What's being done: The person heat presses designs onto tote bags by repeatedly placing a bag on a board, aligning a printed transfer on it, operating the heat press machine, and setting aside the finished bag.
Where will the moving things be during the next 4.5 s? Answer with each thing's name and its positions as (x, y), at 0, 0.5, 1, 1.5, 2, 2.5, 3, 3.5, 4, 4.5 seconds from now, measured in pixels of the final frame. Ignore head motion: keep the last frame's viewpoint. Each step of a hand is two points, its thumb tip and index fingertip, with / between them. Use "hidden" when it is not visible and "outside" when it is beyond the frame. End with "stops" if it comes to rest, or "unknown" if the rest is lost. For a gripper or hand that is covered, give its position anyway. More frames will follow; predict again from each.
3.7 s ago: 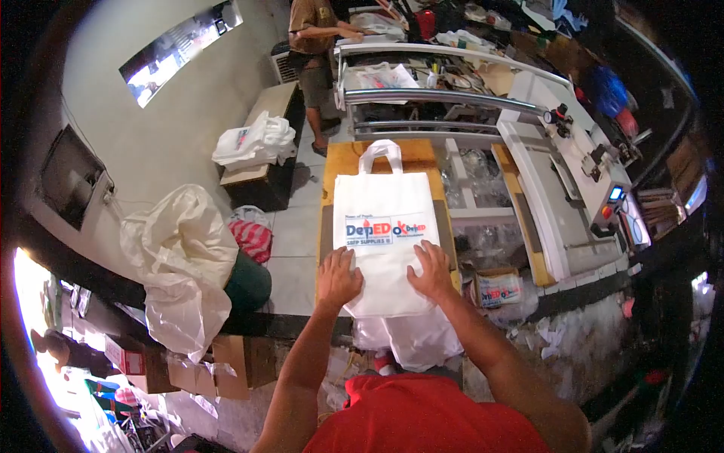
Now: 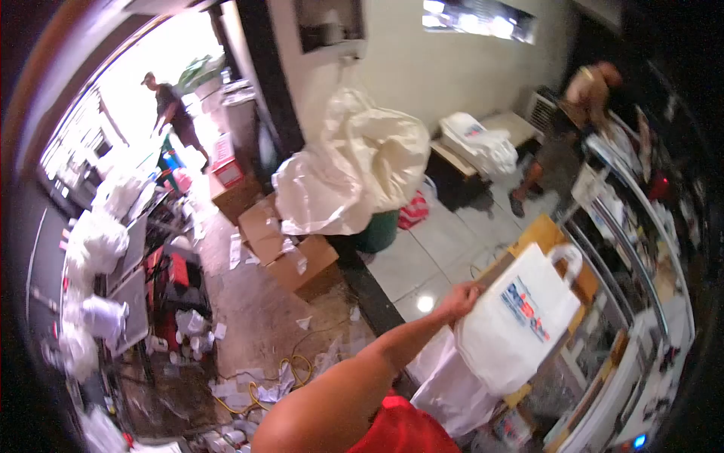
white printed tote bag: hidden hidden hidden hidden (598, 431) (598, 431) (598, 431) (582, 422) (558, 443) outside
sliding heat press head: (628, 408) (622, 411) (631, 415) (626, 400) (600, 355) (565, 313) (550, 300) stops

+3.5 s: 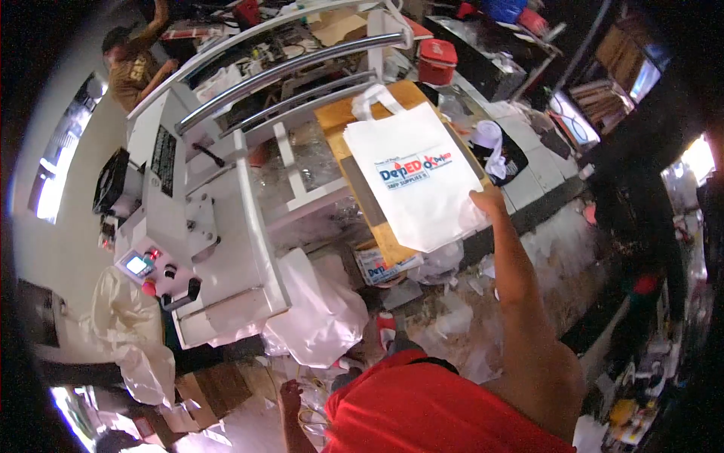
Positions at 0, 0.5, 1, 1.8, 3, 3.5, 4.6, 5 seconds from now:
white printed tote bag: (415, 178) (397, 238) (426, 299) hidden hidden hidden hidden hidden
white tote bag: hidden hidden hidden hidden (312, 323) (311, 320) (428, 254) (403, 69)
left hand: (297, 383)/(296, 379) (363, 359)/(360, 344) (384, 365)/(375, 349) unknown
right hand: (474, 190)/(487, 184) (432, 294)/(424, 286) (463, 351)/(452, 338) (480, 337)/(481, 336) (449, 337)/(451, 329) (334, 313)/(348, 294) (493, 185)/(483, 142) (486, 112)/(482, 99)

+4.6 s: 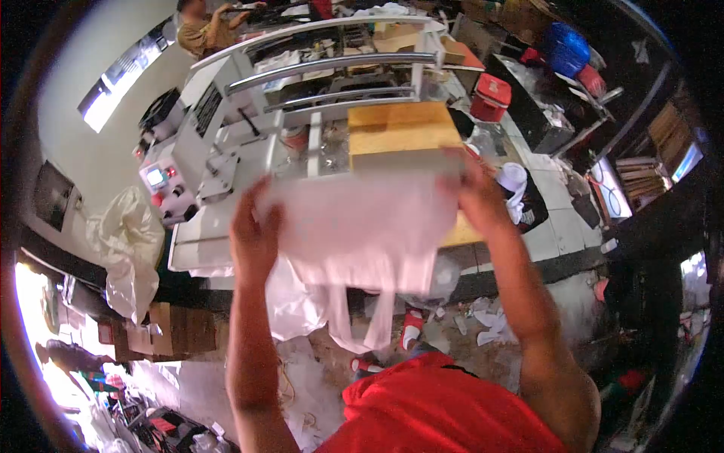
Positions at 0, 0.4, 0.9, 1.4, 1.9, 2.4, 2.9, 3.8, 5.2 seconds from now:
white tote bag: (360, 230) (411, 82) (418, 181) stops
DepEd logo transfer sheet: hidden hidden hidden hidden hidden (364, 262) (370, 262) (422, 223) (414, 178)
left hand: (272, 209)/(261, 182) (354, 152)/(351, 148) (382, 213)/(372, 198) (379, 222)/(372, 205) (358, 237)/(353, 224) (350, 398)/(346, 394) (339, 400)/(336, 398) (381, 220)/(375, 217) (389, 194)/(384, 181)
right hand: (438, 184)/(446, 149) (478, 134)/(478, 120) (464, 203)/(465, 193) (465, 206)/(469, 194) (493, 213)/(500, 208) (380, 261)/(379, 250) (375, 249)/(375, 246) (446, 202)/(444, 191) (448, 194)/(450, 178)

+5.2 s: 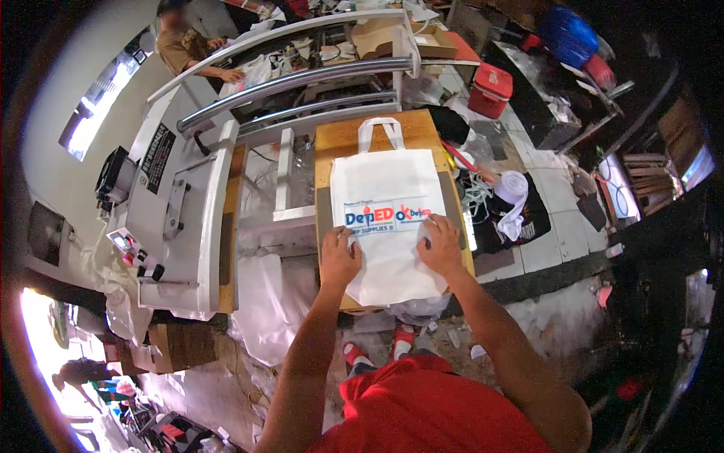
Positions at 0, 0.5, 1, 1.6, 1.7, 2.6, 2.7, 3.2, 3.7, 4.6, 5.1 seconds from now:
white printed tote bag: hidden hidden hidden hidden hidden hidden hidden hidden (189, 257) (189, 257) (205, 251)
sliding heat press head: (172, 215) (172, 215) (172, 215) (172, 215) (172, 215) (169, 223) (165, 227) (178, 227) (271, 217) (367, 190) (367, 185)
left hand: (353, 242)/(348, 228) (354, 242)/(349, 228) (354, 242)/(350, 228) (334, 246)/(330, 233) (303, 255)/(299, 242) (165, 271)/(160, 266) (164, 271)/(159, 266) (186, 269)/(178, 266) (287, 265)/(279, 270) (190, 308)/(184, 302) (172, 292)/(167, 294)
right hand: (424, 239)/(427, 219) (426, 238)/(429, 218) (425, 237)/(428, 218) (426, 236)/(432, 214) (426, 237)/(432, 215) (425, 236)/(431, 214) (424, 236)/(430, 214) (425, 237)/(430, 213) (427, 235)/(437, 211) (373, 261)/(388, 255) (376, 253)/(389, 255)

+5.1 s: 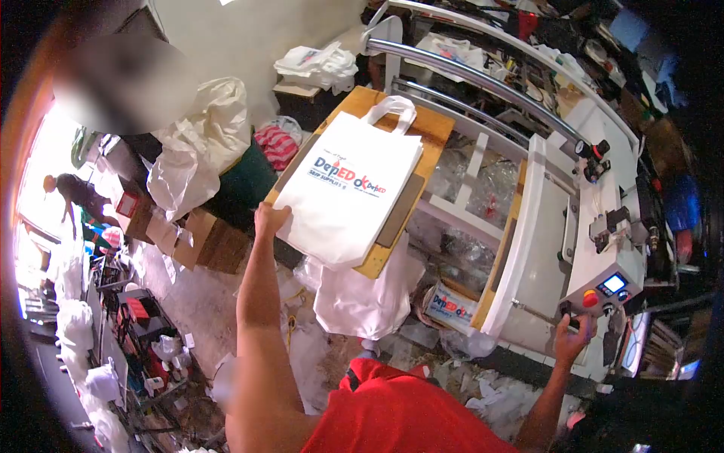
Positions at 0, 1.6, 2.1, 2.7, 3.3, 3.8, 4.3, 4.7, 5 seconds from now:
white tote bag: (362, 292) (362, 292) (362, 292) (362, 292) (363, 290) (367, 337) (227, 38) (346, 188) (344, 188)

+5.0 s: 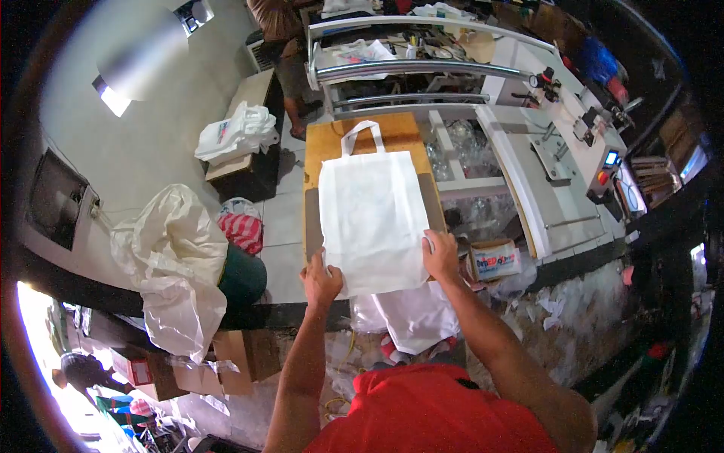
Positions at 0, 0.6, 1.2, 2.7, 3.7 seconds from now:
DepEd logo transfer sheet: (496, 262) (496, 262) (496, 262) (427, 278) (373, 215)
left hand: (330, 265)/(322, 247) (328, 266)/(321, 250) (339, 401)/(334, 399) (392, 264)/(381, 247) (342, 239)/(338, 223)
right hand: (425, 238)/(427, 230) (426, 238)/(430, 232) (502, 280)/(504, 275) (442, 244)/(439, 225) (401, 230)/(404, 210)

